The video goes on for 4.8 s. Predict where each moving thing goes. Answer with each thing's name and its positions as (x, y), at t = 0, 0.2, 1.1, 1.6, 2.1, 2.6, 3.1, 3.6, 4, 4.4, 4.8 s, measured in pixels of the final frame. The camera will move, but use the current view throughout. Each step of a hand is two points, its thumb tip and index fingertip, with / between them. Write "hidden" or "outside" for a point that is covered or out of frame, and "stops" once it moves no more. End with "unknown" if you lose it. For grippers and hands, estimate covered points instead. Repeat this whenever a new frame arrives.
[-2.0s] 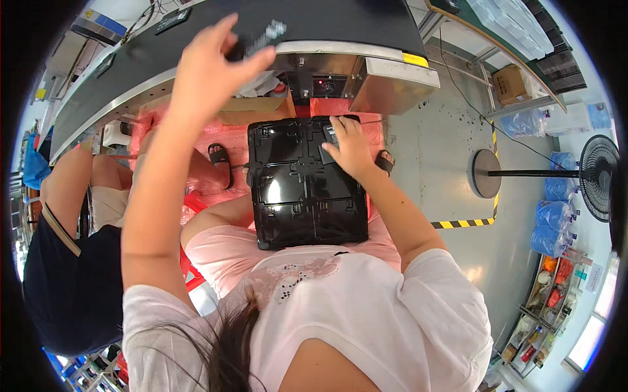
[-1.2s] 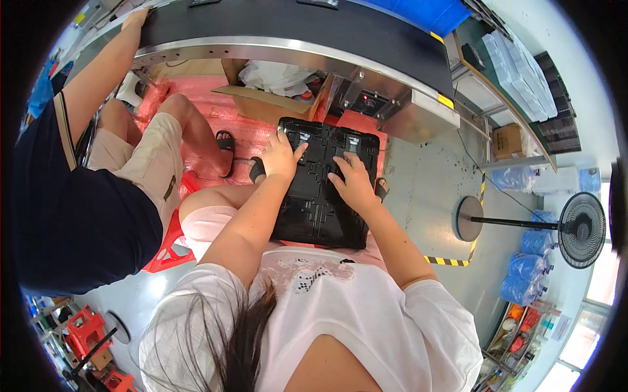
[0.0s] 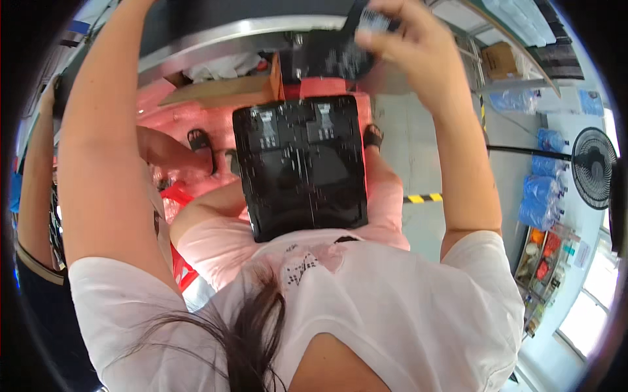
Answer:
black six-pocket plastic tray: (301, 167) (301, 167) (305, 168) (307, 168) (304, 168) (306, 169) (306, 169) (306, 169) (305, 169) (306, 175) (308, 183)
flat black phone battery: (353, 44) (345, 164) (329, 164) stops
flat black phone battery: hidden hidden hidden hidden outside outside (347, 196) (333, 204) (333, 203) (334, 207) (336, 219)
flat black phone battery: hidden hidden hidden hidden (149, 3) (149, 3) (200, 99) (275, 208) (282, 216) (284, 222) (283, 225)
left hand: outside outside (279, 170)/(239, 158) (272, 171)/(249, 153) (264, 174)/(243, 160) outside outside (282, 208)/(248, 181) (291, 211)/(254, 192) (280, 207)/(243, 187) (283, 214)/(244, 191)
right hand: (361, 21)/(362, 2) (347, 155)/(342, 136) (332, 182)/(326, 162) (333, 181)/(327, 159) outside outside (347, 192)/(349, 175) (338, 217)/(333, 195) (335, 218)/(328, 203) (340, 221)/(334, 208) (332, 209)/(333, 195)

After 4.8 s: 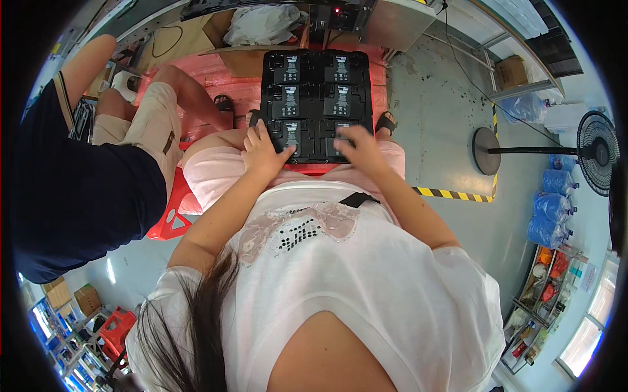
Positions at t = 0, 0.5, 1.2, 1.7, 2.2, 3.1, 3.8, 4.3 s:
black six-pocket plastic tray: (317, 107) (316, 106) (300, 117) (300, 117) (300, 117) hidden hidden hidden
black six-pocket plastic tray: (257, 4) (257, 4) (283, 101) (286, 39) (226, 95) (314, 109) stops
left hand: (289, 151)/(257, 120) (285, 139)/(250, 121) (193, 110)/(218, 98) (181, 122)/(214, 104) (177, 95)/(195, 88) (259, 101)/(258, 103) outside outside
right hand: (338, 142)/(340, 132) (375, 3)/(355, 12) (369, 41)/(347, 42) (356, 71)/(343, 79) (346, 99)/(325, 99) (360, 97)/(371, 94) outside outside

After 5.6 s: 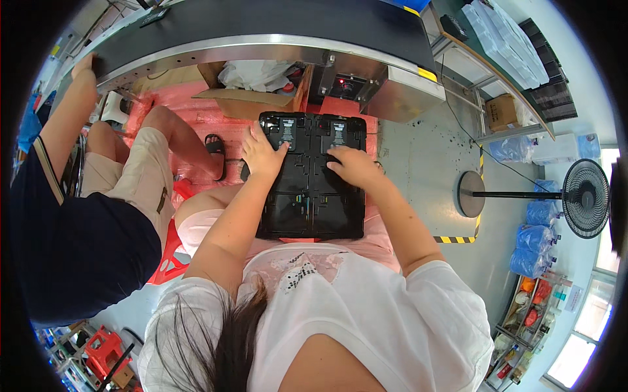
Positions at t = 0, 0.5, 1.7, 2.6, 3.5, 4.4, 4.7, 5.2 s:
flat black phone battery: hidden outside (333, 175) stops
flat black phone battery: (152, 17) (152, 17) hidden (279, 168) (281, 173) stops
flat black phone battery: hidden hidden hidden hidden hidden (394, 3) (390, 84) (332, 213)
flat black phone battery: hidden hidden hidden hidden (165, 18) outside outside (268, 81)
left hand: (282, 144)/(253, 124) (252, 100)/(236, 78) (255, 9)/outside (284, 173)/(255, 149) (278, 175)/(248, 161) outside (266, 1)/outside (303, 11)/outside
right hand: (329, 163)/(330, 147) outside (336, 192)/(329, 159) (324, 190)/(330, 168) (336, 111)/(336, 105) (378, 1)/outside (395, 87)/(404, 67) (338, 208)/(343, 191)

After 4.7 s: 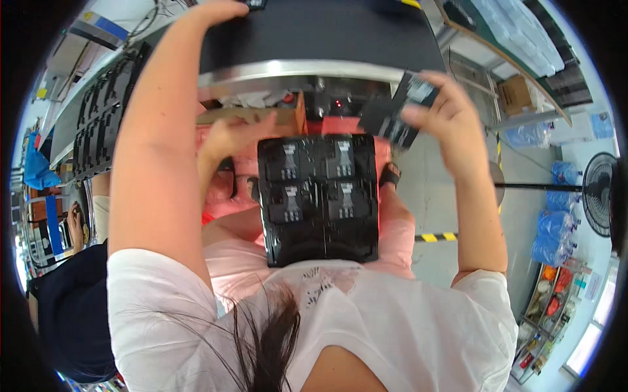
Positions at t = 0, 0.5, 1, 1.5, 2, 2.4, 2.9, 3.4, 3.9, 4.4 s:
black six-pocket plastic tray: (319, 199) (319, 199) (319, 199) (322, 209) (321, 226) (325, 254) (320, 374) (320, 374) hidden hidden
black six-pocket plastic tray: (103, 116) (103, 116) (103, 116) (103, 116) (103, 116) (296, 59) (295, 135) (173, 169) (309, 196) (317, 189)
flat black phone battery: (400, 110) (348, 236) (343, 235) (345, 234) (345, 249) (345, 249) (345, 249) hidden hidden hidden
flat black phone battery: (253, 4) (263, 106) (286, 230) (295, 235) (294, 238) (294, 238) (294, 238) (294, 238) hidden hidden
left hand: (245, 11)/outside (283, 23)/(247, 7) (293, 235)/(268, 217) (303, 236)/(267, 213) (299, 234)/(269, 208) (282, 234)/(262, 211) (228, 228)/(233, 210) (166, 219)/(181, 211) (245, 178)/(239, 174) (270, 188)/(260, 183)
right hand: (407, 110)/(415, 79) (354, 228)/(358, 210) (348, 247)/(347, 230) (346, 248)/(345, 231) (326, 229)/(326, 204) (316, 110)/(302, 104) (358, 224)/(334, 222) (307, 242)/(289, 215) (358, 204)/(364, 198) (368, 197)/(379, 199)

